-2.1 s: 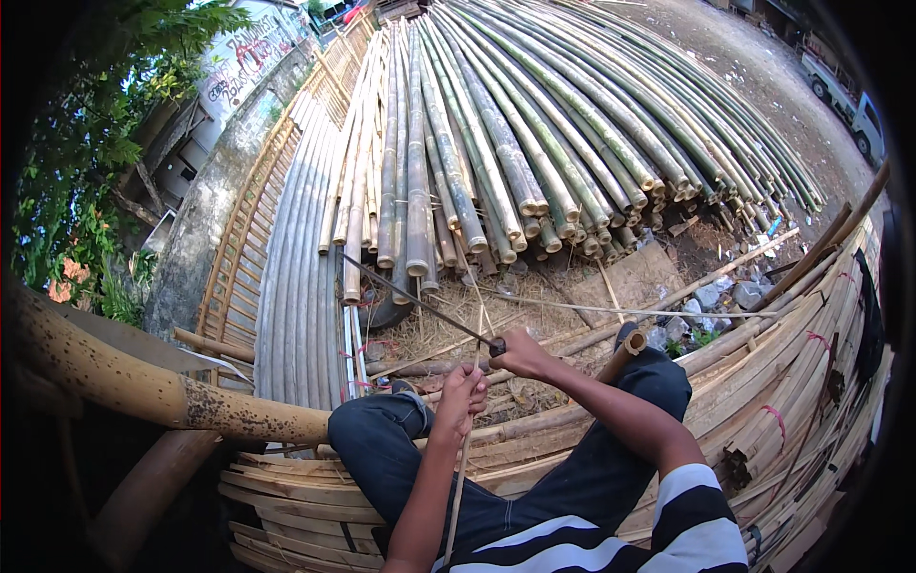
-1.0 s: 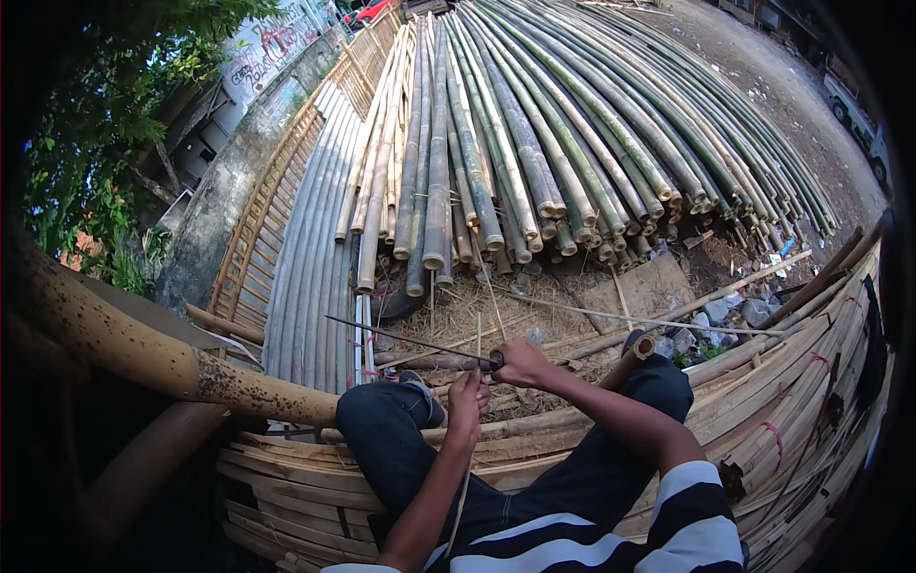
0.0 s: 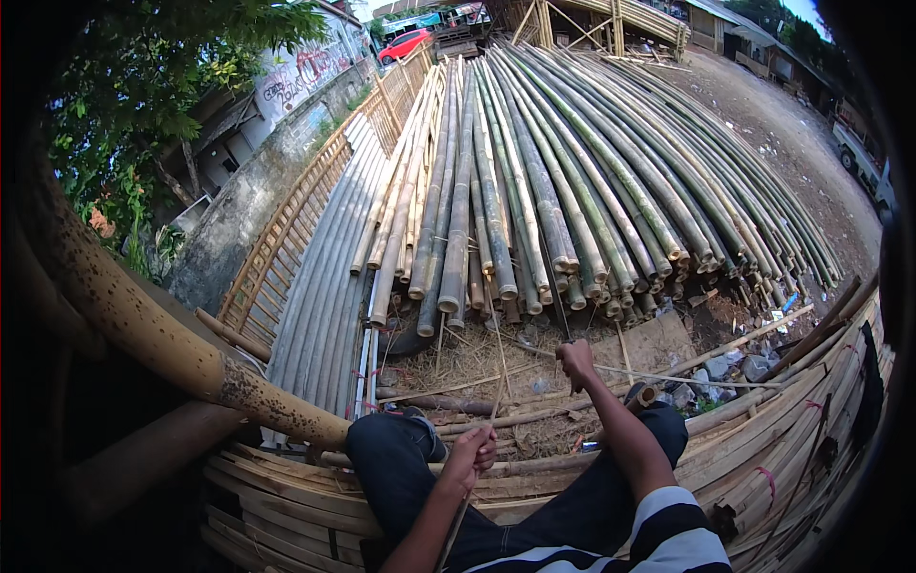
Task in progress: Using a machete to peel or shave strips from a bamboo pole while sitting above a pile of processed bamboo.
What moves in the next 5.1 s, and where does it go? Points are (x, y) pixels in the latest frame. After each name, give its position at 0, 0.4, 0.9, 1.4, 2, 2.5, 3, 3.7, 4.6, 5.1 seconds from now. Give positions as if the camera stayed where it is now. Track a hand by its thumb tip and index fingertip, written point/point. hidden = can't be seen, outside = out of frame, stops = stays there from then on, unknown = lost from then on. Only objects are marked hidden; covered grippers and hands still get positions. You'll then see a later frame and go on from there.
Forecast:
long dark-bladed machete: (561, 312) (536, 305) (527, 294) (526, 295) (504, 315) (500, 323) (497, 319) (463, 337) (577, 302) (528, 329)
thin pale bamboo strip: (474, 476) (459, 426) (489, 394) (504, 400) (503, 394) (502, 414) (492, 419) (485, 420) (482, 418) (499, 426)
left hand: (490, 427)/(496, 438) (463, 364)/(471, 369) (491, 348)/(496, 357) (509, 361)/(515, 370) (504, 360)/(506, 376) (504, 366)/(507, 379) (496, 366)/(499, 383) (491, 370)/(492, 386) (492, 371)/(490, 389) (512, 394)/(509, 413)
right hand: (562, 354)/(566, 360) (554, 359)/(562, 364) (542, 362)/(550, 364) (538, 363)/(548, 365) (527, 373)/(539, 373) (530, 373)/(540, 370) (525, 370)/(534, 368) (514, 373)/(523, 370) (565, 350)/(569, 358) (546, 360)/(552, 364)

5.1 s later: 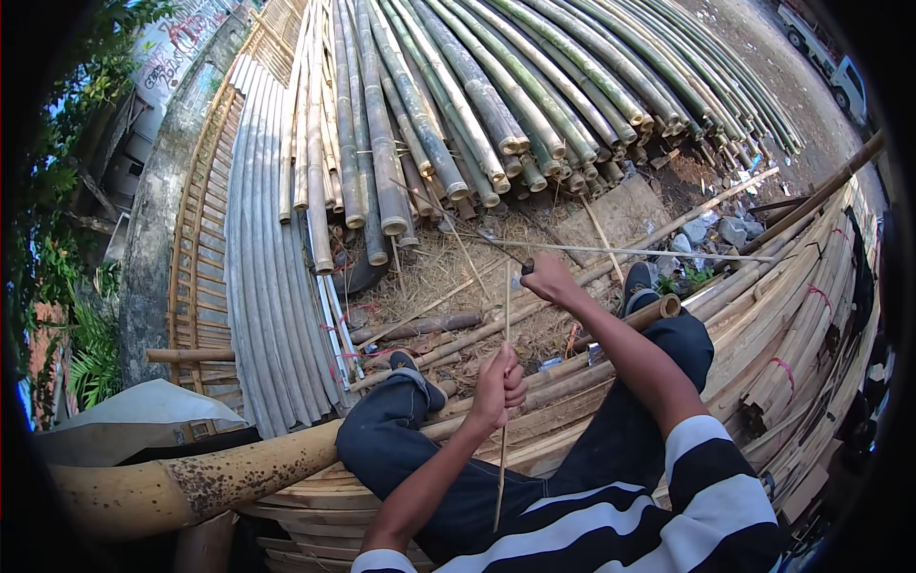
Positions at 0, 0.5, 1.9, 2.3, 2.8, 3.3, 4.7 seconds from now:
long dark-bladed machete: (497, 245) (429, 293) (439, 282) (533, 212) (443, 283) (444, 215) (435, 261)
thin pale bamboo strip: (505, 390) (485, 386) (497, 390) (475, 386) (487, 389) (480, 375) (492, 378)
left hand: (507, 345)/(512, 371) (480, 324)/(486, 342) (502, 325)/(502, 345) (479, 326)/(482, 346) (485, 332)/(493, 352) (462, 299)/(473, 317) (492, 326)/(501, 342)
right hand: (530, 278)/(538, 280) (506, 318)/(515, 312) (520, 300)/(527, 294) (555, 265)/(564, 272) (516, 295)/(523, 289) (523, 265)/(535, 260) (509, 280)/(517, 275)

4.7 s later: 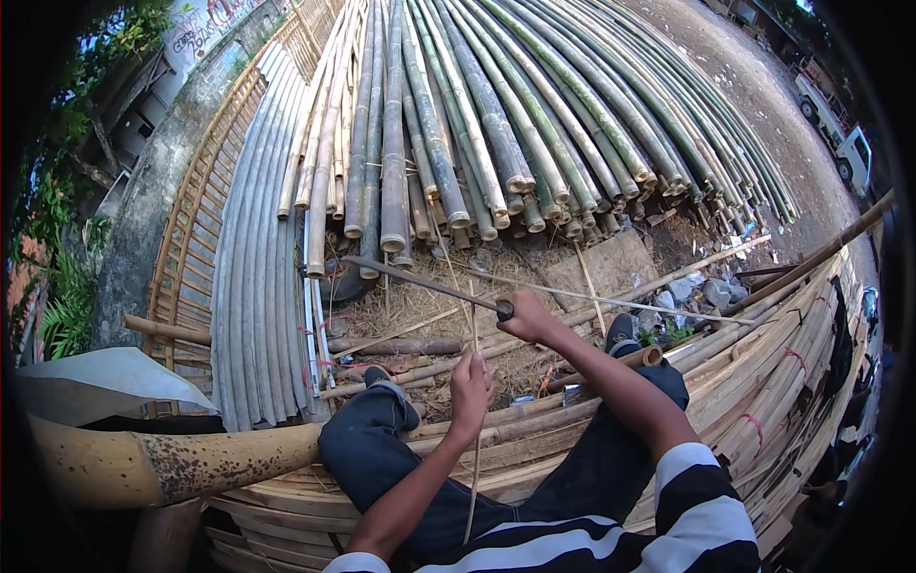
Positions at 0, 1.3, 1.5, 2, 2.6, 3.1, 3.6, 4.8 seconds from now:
long dark-bladed machete: (437, 285) (441, 255) (412, 299) (406, 323) (491, 232) (422, 316) (460, 246) (433, 262)
left hand: (485, 355)/(491, 371) (467, 329)/(473, 348) (469, 332)/(478, 346) (472, 346)/(470, 347) (463, 330)/(474, 335) (480, 353)/(480, 358) (468, 336)/(479, 346) (467, 333)/(475, 345)
right hand: (505, 314)/(512, 310) (496, 317)/(507, 313) (488, 334)/(497, 324) (487, 346)/(494, 338) (530, 299)/(540, 301) (498, 329)/(505, 321) (508, 309)/(520, 312) (493, 325)/(503, 320)

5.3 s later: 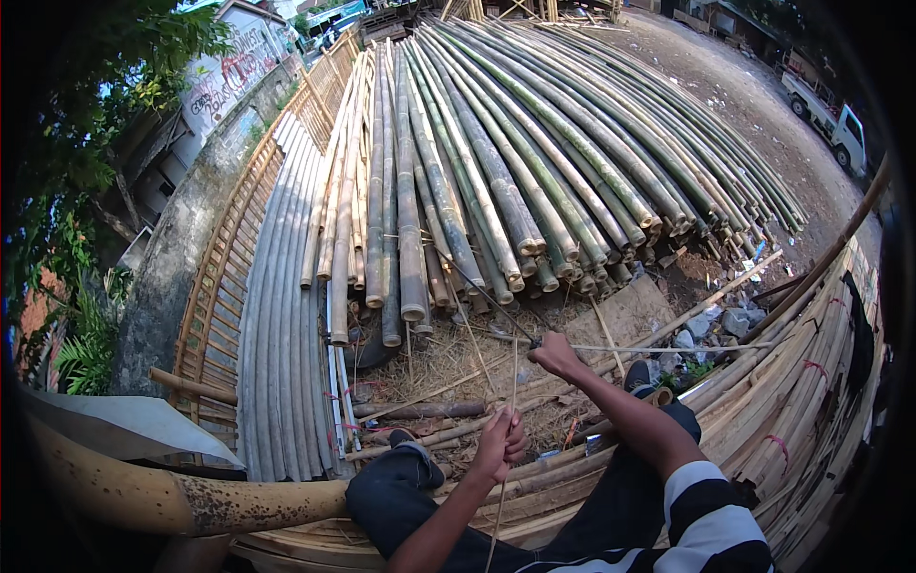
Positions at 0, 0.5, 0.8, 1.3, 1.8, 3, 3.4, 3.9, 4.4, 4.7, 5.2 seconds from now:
long dark-bladed machete: (501, 309) (446, 324) (440, 352) (451, 311) (430, 388) (443, 348) (478, 294) (446, 343) (421, 399) (533, 305) (433, 380)
thin pale bamboo strip: (507, 456) (492, 446) (503, 451) (491, 456) (495, 454) (500, 462) (486, 448) (491, 451) (486, 455) (496, 452) (483, 455)
left hand: (501, 406)/(510, 420) (485, 392)/(494, 403) (494, 406)/(505, 419) (486, 390)/(495, 402) (488, 403)/(497, 415) (494, 411)/(504, 425) (482, 389)/(491, 403) (489, 396)/(497, 405) (487, 404)/(491, 412) stops
right hand: (530, 360)/(539, 361) (504, 382)/(516, 380) (509, 378)/(518, 370) (511, 372)/(519, 366) (506, 402)/(510, 391) (510, 387)/(517, 381) (525, 357)/(534, 356) (512, 383)/(517, 374) (503, 402)/(508, 396) (544, 357)/(551, 362) (505, 402)/(512, 395)

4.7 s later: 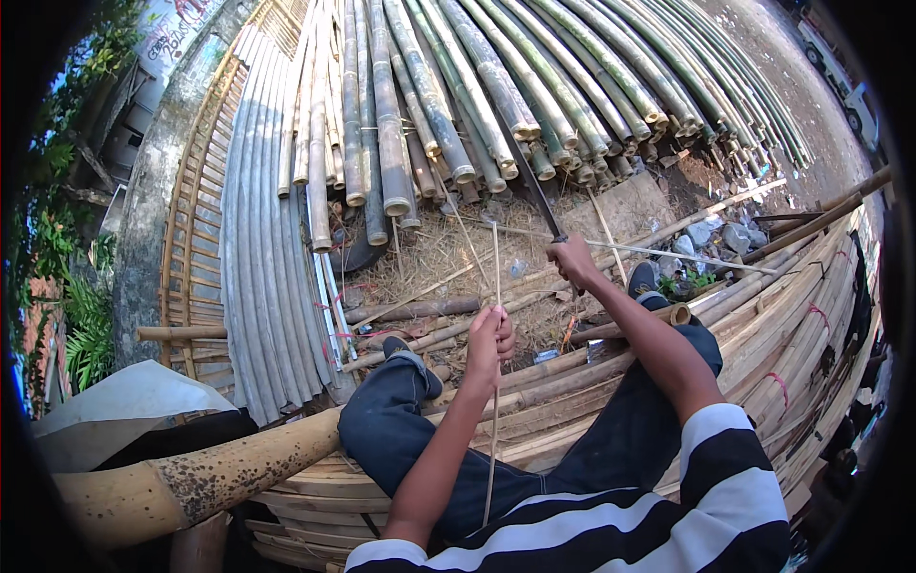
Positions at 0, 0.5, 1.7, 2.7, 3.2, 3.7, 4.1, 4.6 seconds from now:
long dark-bladed machete: (537, 192) (423, 281) (508, 183) (450, 227) (541, 179) (443, 252) (444, 242) (514, 173)
thin pale bamboo strip: (498, 367) (483, 369) (491, 364) (498, 360) (502, 355) (500, 355) (498, 348) (488, 346)
left hand: (496, 308)/(501, 318) (488, 308)/(494, 320) (486, 299)/(497, 316) (495, 296)/(504, 312) (507, 303)/(519, 312) (511, 304)/(520, 316) (501, 296)/(507, 311) (490, 301)/(498, 319)
right hand: (548, 252)/(557, 259) (506, 305)/(514, 297) (548, 252)/(560, 257) (516, 283)/(525, 278) (560, 238)/(569, 247) (519, 279)/(525, 265) (516, 283)/(521, 269) (546, 242)/(556, 247)

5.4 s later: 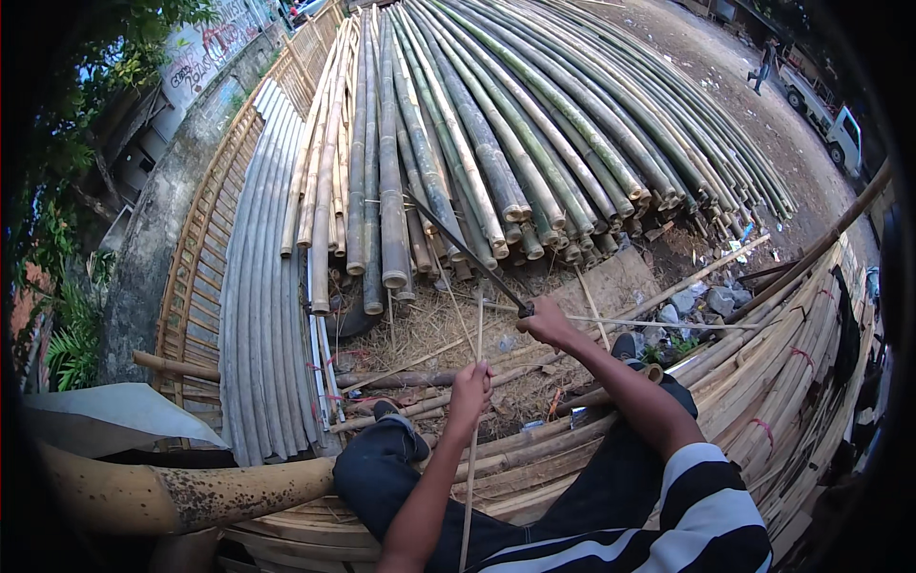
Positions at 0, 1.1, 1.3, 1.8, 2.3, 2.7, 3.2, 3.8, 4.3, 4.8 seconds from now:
long dark-bladed machete: (474, 261) (498, 277) (487, 271) (423, 333) (428, 316) (534, 246) (492, 284) (468, 266) (522, 285) (411, 355)
thin pale bamboo strip: (475, 421) (457, 427) (467, 424) (478, 427) (476, 424) (477, 429) (488, 436) (473, 428) (493, 431) (471, 427)
left hand: (481, 362)/(487, 376) (470, 364)/(471, 375) (468, 357)/(480, 366) (475, 376)/(486, 383) (481, 370)/(488, 371) (487, 378)/(494, 379) (486, 383)/(493, 388) (472, 367)/(481, 378) (495, 389)/(501, 404) (472, 378)/(480, 388)
right hand: (520, 326)/(530, 327) (534, 319)/(541, 319) (531, 316)/(540, 317) (499, 355)/(506, 349) (499, 352)/(505, 346) (548, 310)/(557, 316) (532, 332)/(540, 331) (502, 338)/(516, 340) (547, 327)/(554, 329) (493, 372)/(501, 365)

